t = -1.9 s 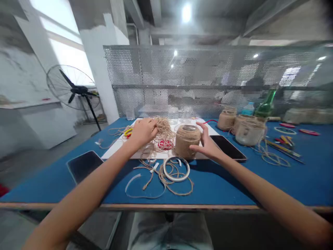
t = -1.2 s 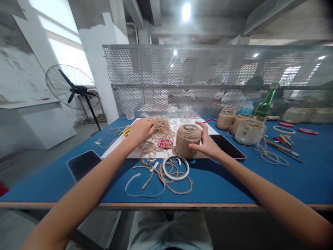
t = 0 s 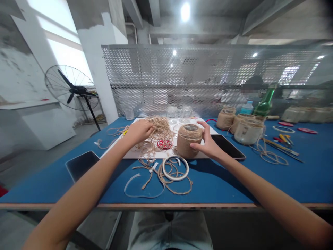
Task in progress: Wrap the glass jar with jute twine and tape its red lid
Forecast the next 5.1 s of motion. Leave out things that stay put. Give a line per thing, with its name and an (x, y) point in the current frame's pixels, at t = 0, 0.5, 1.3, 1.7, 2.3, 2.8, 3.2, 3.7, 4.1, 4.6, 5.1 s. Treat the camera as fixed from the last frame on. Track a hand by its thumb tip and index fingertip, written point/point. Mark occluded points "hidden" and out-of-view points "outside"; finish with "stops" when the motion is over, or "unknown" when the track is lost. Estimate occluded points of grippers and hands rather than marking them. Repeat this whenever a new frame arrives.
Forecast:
left hand: (153, 129)/(151, 131) (152, 128)/(149, 131) (149, 127)/(146, 132) (145, 128)/(142, 134) (149, 124)/(145, 131) (150, 124)/(147, 131) (151, 124)/(146, 131) (151, 125)/(148, 131) (153, 125)/(149, 132) stops

